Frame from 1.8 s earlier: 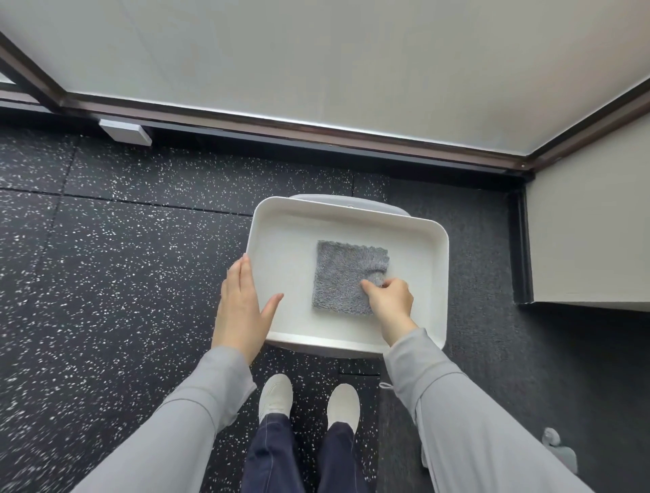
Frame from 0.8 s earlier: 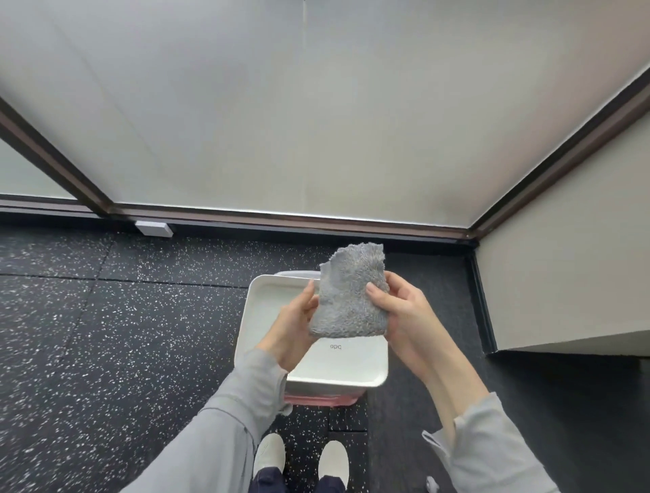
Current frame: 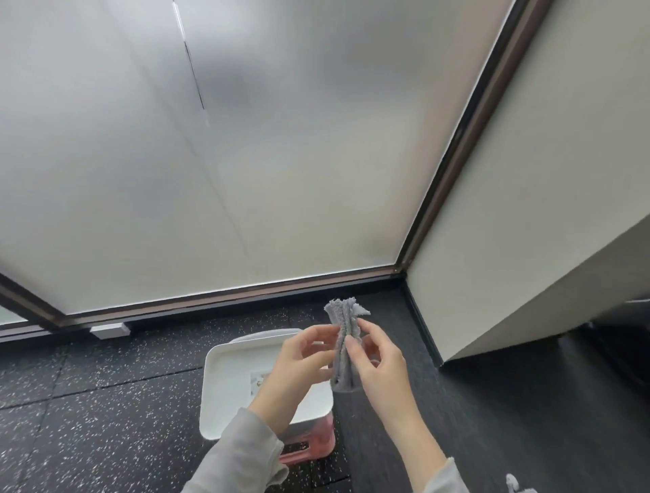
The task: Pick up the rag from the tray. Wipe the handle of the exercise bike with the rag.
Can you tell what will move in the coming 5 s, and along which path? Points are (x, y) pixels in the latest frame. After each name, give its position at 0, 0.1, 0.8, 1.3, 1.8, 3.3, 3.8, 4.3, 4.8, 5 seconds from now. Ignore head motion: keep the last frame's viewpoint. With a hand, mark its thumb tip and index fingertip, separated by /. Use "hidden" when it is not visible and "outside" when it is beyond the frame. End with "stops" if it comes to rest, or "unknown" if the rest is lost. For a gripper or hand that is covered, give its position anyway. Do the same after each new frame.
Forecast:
gray rag: (345, 344) (355, 356) outside hidden hidden hidden outside outside hidden hidden
left hand: (334, 355)/(346, 334) (329, 364)/(355, 343) outside unknown
right hand: (345, 338)/(346, 318) (342, 351)/(354, 328) outside unknown

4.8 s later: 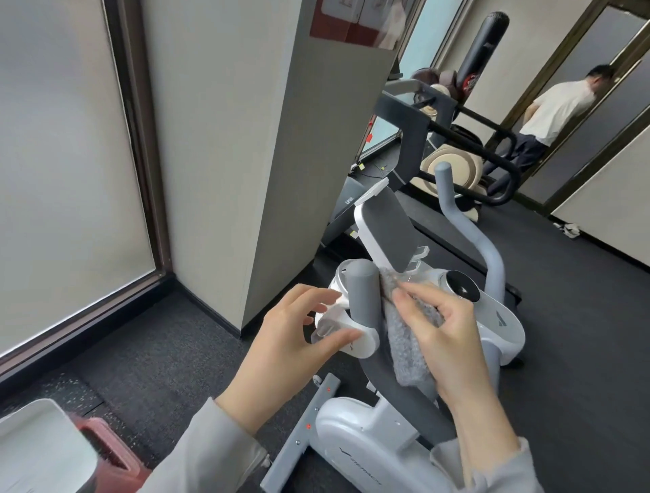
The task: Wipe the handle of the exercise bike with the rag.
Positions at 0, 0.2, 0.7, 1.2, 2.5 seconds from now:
gray rag: (408, 333) (402, 323) (409, 379) (462, 418) (519, 359)
left hand: (361, 329)/(349, 295) (371, 297)/(360, 255) (397, 327)/(399, 299) (432, 406)/(407, 387) (452, 400)/(417, 383)
right hand: (393, 291)/(384, 288) (400, 295)/(395, 281) (396, 363)/(390, 347) (453, 424)/(449, 407) (521, 358)/(527, 343)

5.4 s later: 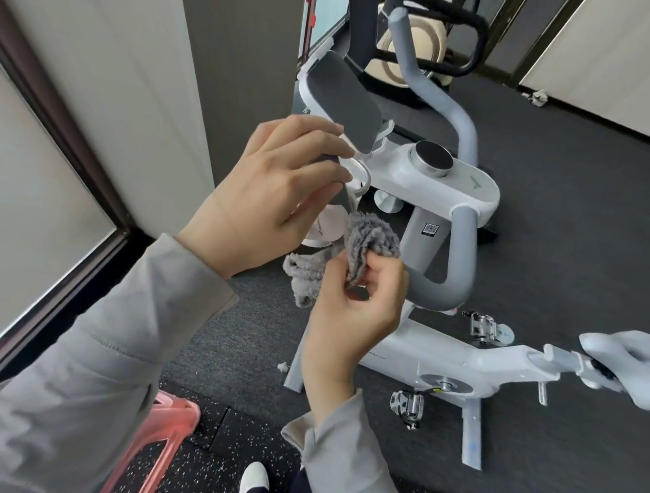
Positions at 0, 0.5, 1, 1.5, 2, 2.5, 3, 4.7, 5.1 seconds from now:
gray rag: hidden (423, 242) (394, 262) (403, 265) (460, 292) (443, 222) (471, 226) (440, 267) (511, 290)
left hand: (337, 173)/(342, 176) (334, 186)/(344, 182) (333, 191)/(343, 187) (369, 224)/(381, 213) (412, 255)/(396, 256) (414, 257)/(397, 270) (415, 255)/(396, 268) (423, 274)/(398, 263) (420, 274)/(394, 263)

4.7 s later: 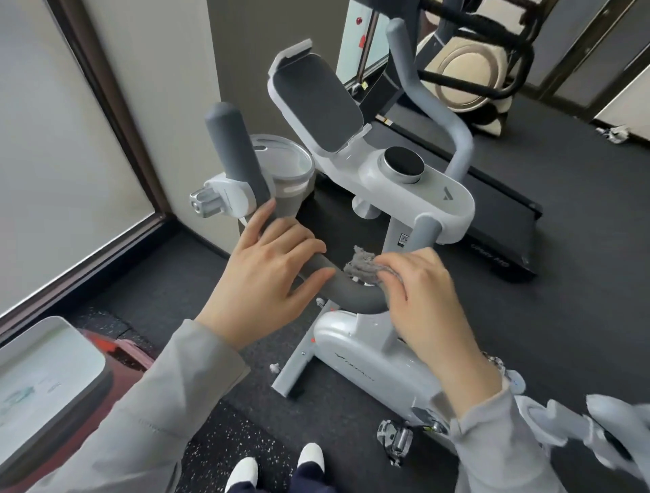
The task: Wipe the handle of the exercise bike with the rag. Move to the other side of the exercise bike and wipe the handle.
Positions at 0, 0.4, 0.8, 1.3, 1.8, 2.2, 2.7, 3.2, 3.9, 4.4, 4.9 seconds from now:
gray rag: (368, 267) (440, 304) (423, 312) (404, 321) (331, 297) (333, 338) outside outside outside outside outside
left hand: (329, 265)/(319, 254) (328, 265)/(316, 254) (326, 264)/(313, 251) (324, 267)/(313, 253) (304, 265)/(307, 243) (265, 303)/(279, 278) (310, 443)/(313, 409) outside outside outside outside
right hand: (384, 270)/(374, 260) (450, 313)/(461, 299) unknown

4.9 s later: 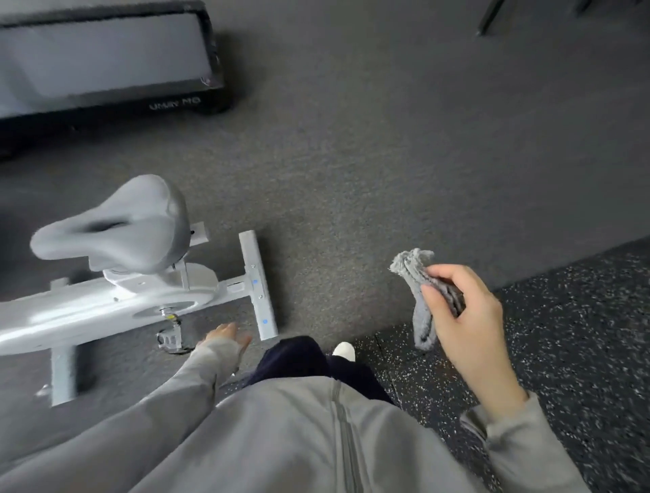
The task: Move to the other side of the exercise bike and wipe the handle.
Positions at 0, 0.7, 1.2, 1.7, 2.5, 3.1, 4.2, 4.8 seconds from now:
gray rag: (424, 295) (365, 68) outside outside outside outside outside outside
left hand: (251, 334)/(236, 326) (267, 199)/(257, 206) (235, 159)/(226, 172) (203, 133)/(191, 151) (65, 149)/(66, 169) outside outside outside
right hand: (426, 288)/(424, 276) (367, 66)/(361, 54) outside outside outside outside outside outside

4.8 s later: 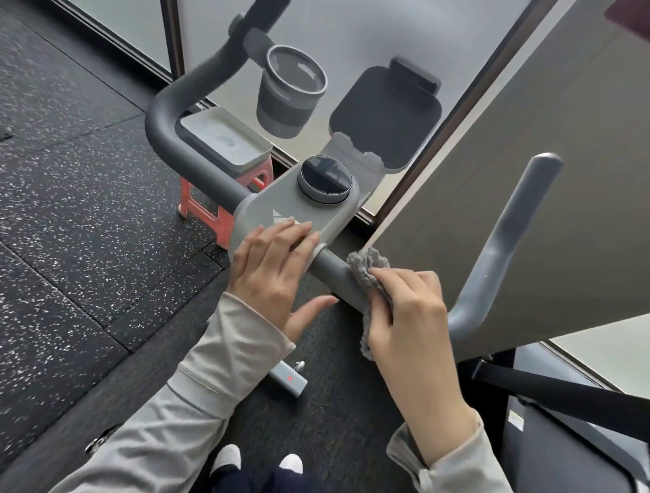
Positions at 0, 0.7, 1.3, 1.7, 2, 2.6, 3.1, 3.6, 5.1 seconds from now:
gray rag: (369, 285) (453, 304) (502, 246) (528, 214) (545, 170) (566, 169) (548, 153) (566, 187) (481, 309)
left hand: (338, 289)/(311, 234) (418, 326)/(394, 301) (502, 303)/(475, 258) (500, 284)/(485, 245) (504, 282)/(489, 245) (504, 282)/(490, 243) (516, 269)/(499, 224) (513, 256)/(517, 202) (471, 314)/(440, 280)
right hand: (375, 293)/(368, 274) (463, 317)/(462, 295) (509, 251)/(507, 234) (539, 217)/(532, 202) (556, 168)/(549, 154) (580, 158)/(568, 145) (559, 140)/(539, 137) (578, 181)/(575, 163) (500, 290)/(474, 274)

